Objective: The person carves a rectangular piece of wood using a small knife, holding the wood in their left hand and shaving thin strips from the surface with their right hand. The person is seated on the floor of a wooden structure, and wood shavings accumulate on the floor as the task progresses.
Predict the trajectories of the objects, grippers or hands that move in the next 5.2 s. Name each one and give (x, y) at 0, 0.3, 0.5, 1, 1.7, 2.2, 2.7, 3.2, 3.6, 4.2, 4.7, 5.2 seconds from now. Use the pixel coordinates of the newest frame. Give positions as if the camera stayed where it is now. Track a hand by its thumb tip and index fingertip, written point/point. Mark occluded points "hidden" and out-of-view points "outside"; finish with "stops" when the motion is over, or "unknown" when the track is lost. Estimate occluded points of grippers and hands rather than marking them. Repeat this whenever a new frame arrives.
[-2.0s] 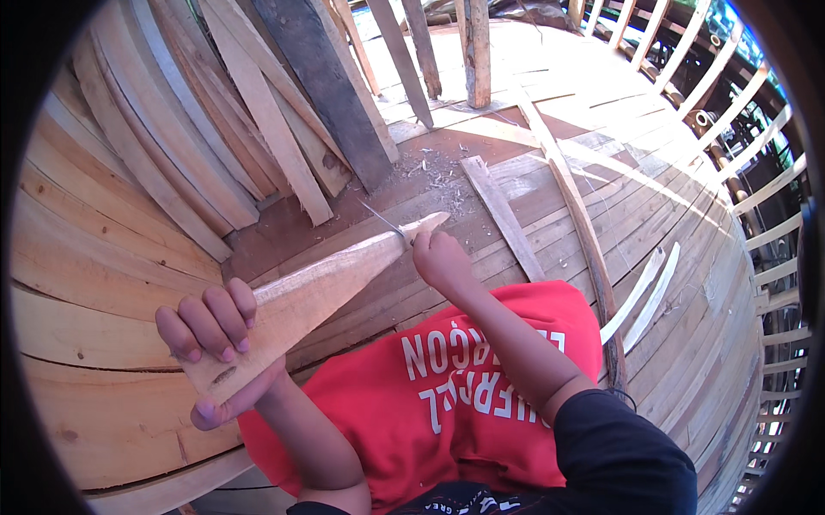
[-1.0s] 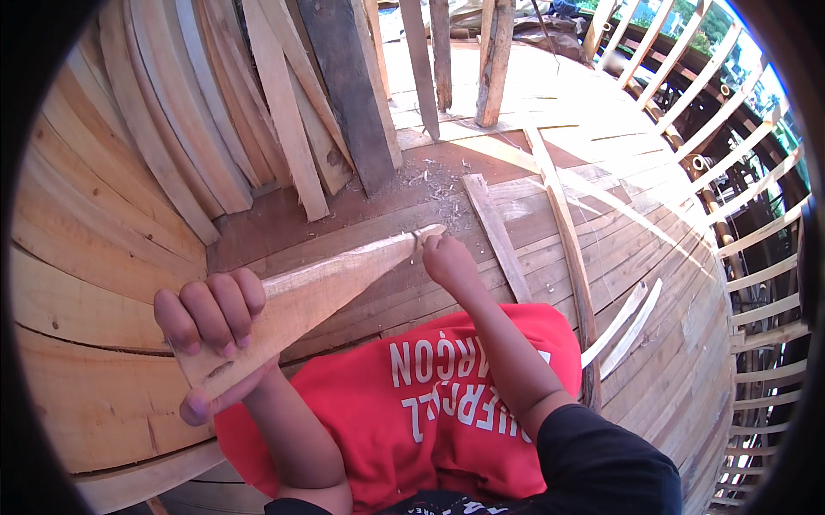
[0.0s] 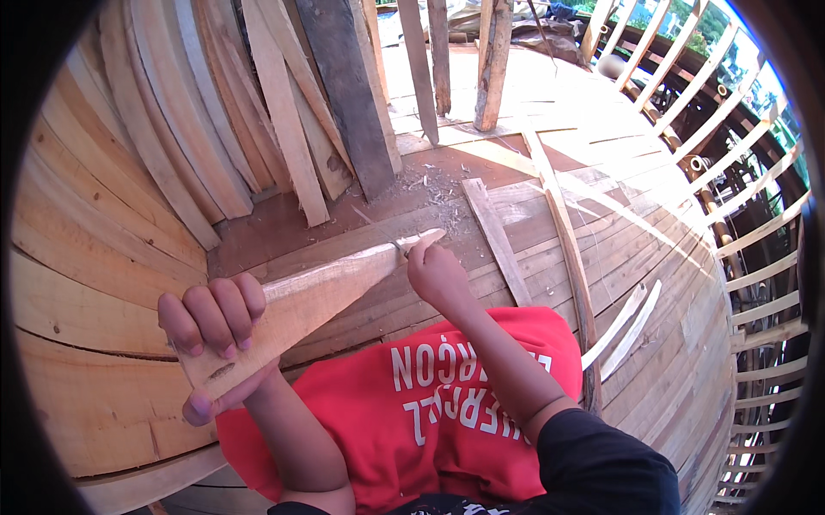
tapered wooden piece: (309, 300) (305, 298) (305, 300) (264, 337) (339, 380) (356, 378) (355, 358) (361, 329) (333, 289) (327, 281) stops
small knife: (396, 245) (410, 240) (429, 239) (425, 229) (439, 234) (424, 235) (420, 236) (427, 236) (438, 229) (448, 226) (446, 229) (474, 215)
left hand: (211, 408)/(196, 346) (212, 406)/(200, 342) (212, 408)/(200, 339) (215, 397)/(215, 326) (275, 419)/(311, 314) (272, 441)/(284, 355) (248, 445)/(265, 350) (237, 438)/(248, 355) (185, 389)/(206, 324) (186, 397)/(208, 328) (189, 398)/(212, 330) (184, 378)/(202, 319)
right hand: (429, 240)/(432, 258) (435, 237)/(437, 256) (445, 233)/(448, 253) (450, 233)/(455, 252) (442, 256)/(446, 257) (439, 245)/(444, 253) (429, 242)/(431, 249) (436, 248)/(440, 253) (437, 242)/(445, 247) (428, 230)/(435, 235) (432, 228)/(440, 240) (457, 214)/(459, 227)

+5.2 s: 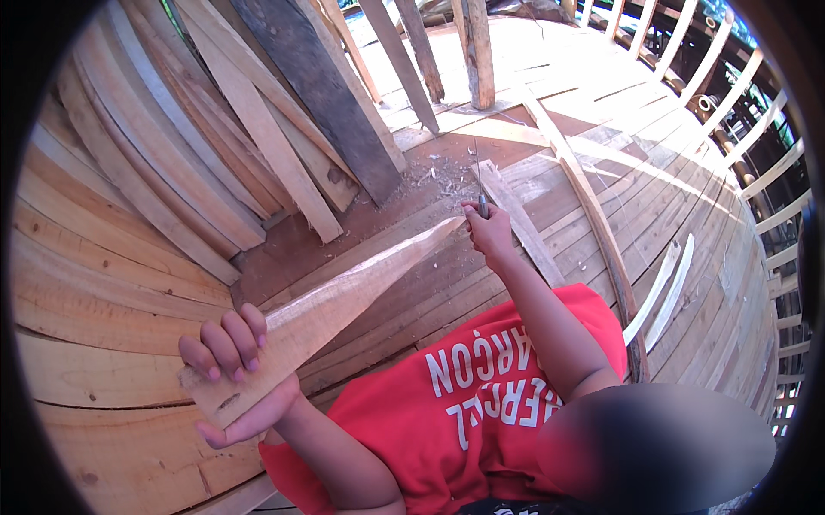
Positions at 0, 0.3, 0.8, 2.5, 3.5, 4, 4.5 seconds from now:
tapered wooden piece: (322, 313) (310, 312) (323, 302) (366, 405) (285, 424) (241, 418) (238, 382)
small knife: (482, 202) (450, 228) (407, 241) (435, 255) (405, 271) (449, 257) (399, 270)
left hand: (205, 434)/(214, 375) (195, 405)/(208, 357) (191, 369)/(214, 337) (193, 498)/(184, 452) (190, 467)/(212, 436) (176, 441)/(203, 420) (157, 432)/(168, 396)
right hand: (464, 205)/(468, 218) (453, 220)/(450, 245) (419, 251)/(427, 269) (458, 257)/(455, 276) (421, 275)/(427, 284) (459, 261)/(470, 282) (412, 266)/(422, 293)

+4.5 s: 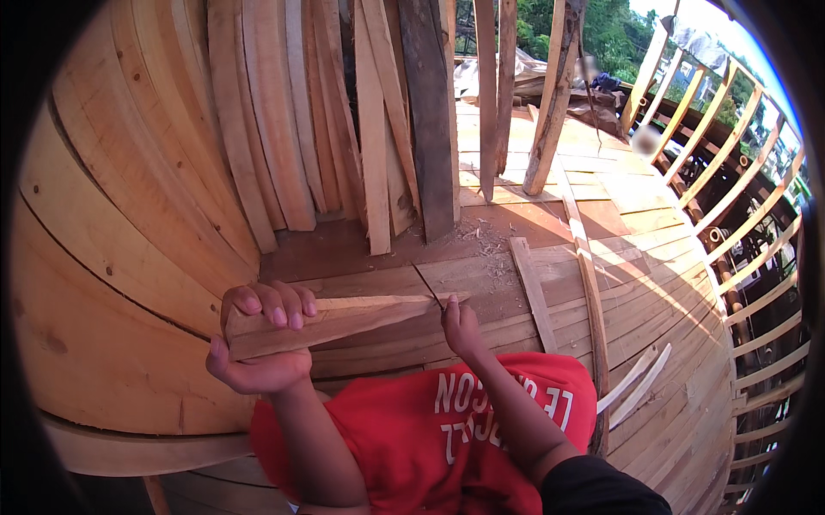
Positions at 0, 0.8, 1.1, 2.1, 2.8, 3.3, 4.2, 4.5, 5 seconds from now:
tapered wooden piece: (340, 319) (460, 323) (466, 341) (474, 334) (443, 314) (421, 305) (431, 317) (432, 307) (438, 318)
small knife: (436, 297) (467, 287) (429, 290) (468, 282) (439, 294) (478, 291) (435, 287) (472, 282) (459, 283)
left hand: (205, 339)/(250, 308) (337, 371)/(367, 330) (350, 398)/(380, 358) (361, 384)/(391, 340) (323, 364)/(348, 323) (276, 335)/(308, 299) (295, 364)/(328, 328) (297, 346)/(332, 314) (309, 361)/(349, 325)
right hand: (450, 297)/(446, 323) (486, 289)/(474, 306) (455, 295)/(441, 313) (489, 290)/(475, 307) (463, 295)/(453, 317) (488, 295)/(481, 309) (460, 290)/(451, 313) (489, 287)/(478, 305) (475, 288)/(466, 308)

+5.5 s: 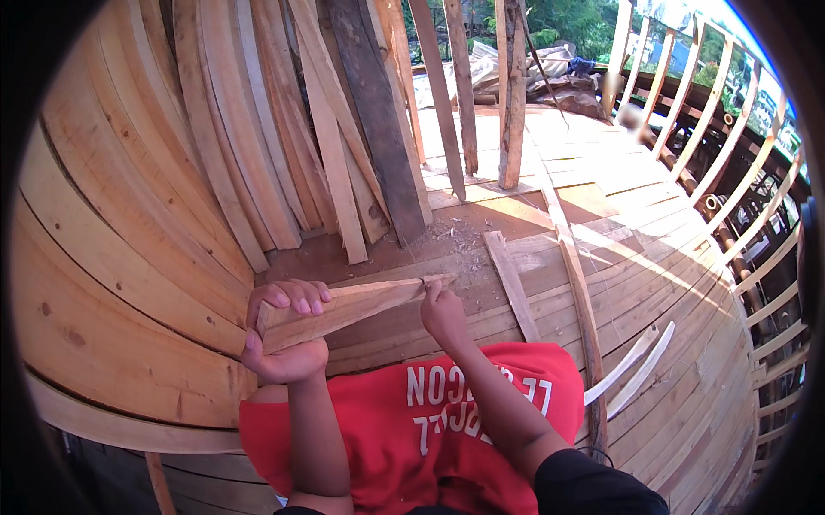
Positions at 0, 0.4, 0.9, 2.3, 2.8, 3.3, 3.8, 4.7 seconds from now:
tapered wooden piece: (351, 306) (348, 307) (342, 320) (339, 321) (351, 326) (356, 326) (340, 323) (362, 317)
small knife: (423, 282) (414, 276) (416, 280) (398, 284) (409, 284) (422, 277) (430, 287) (384, 286)
left hand: (251, 338)/(282, 304) (241, 329)/(264, 297) (247, 337)/(270, 307) (251, 340)/(285, 307) (262, 345)/(292, 307) (265, 347)/(297, 310) (249, 351)/(272, 318) (249, 353)/(267, 316)
right hand: (438, 283)/(434, 304) (434, 283)/(432, 302) (435, 284)/(435, 299) (421, 288)/(423, 307) (429, 290)/(428, 308) (445, 283)/(443, 301) (442, 286)/(445, 304) (413, 289)/(409, 311)

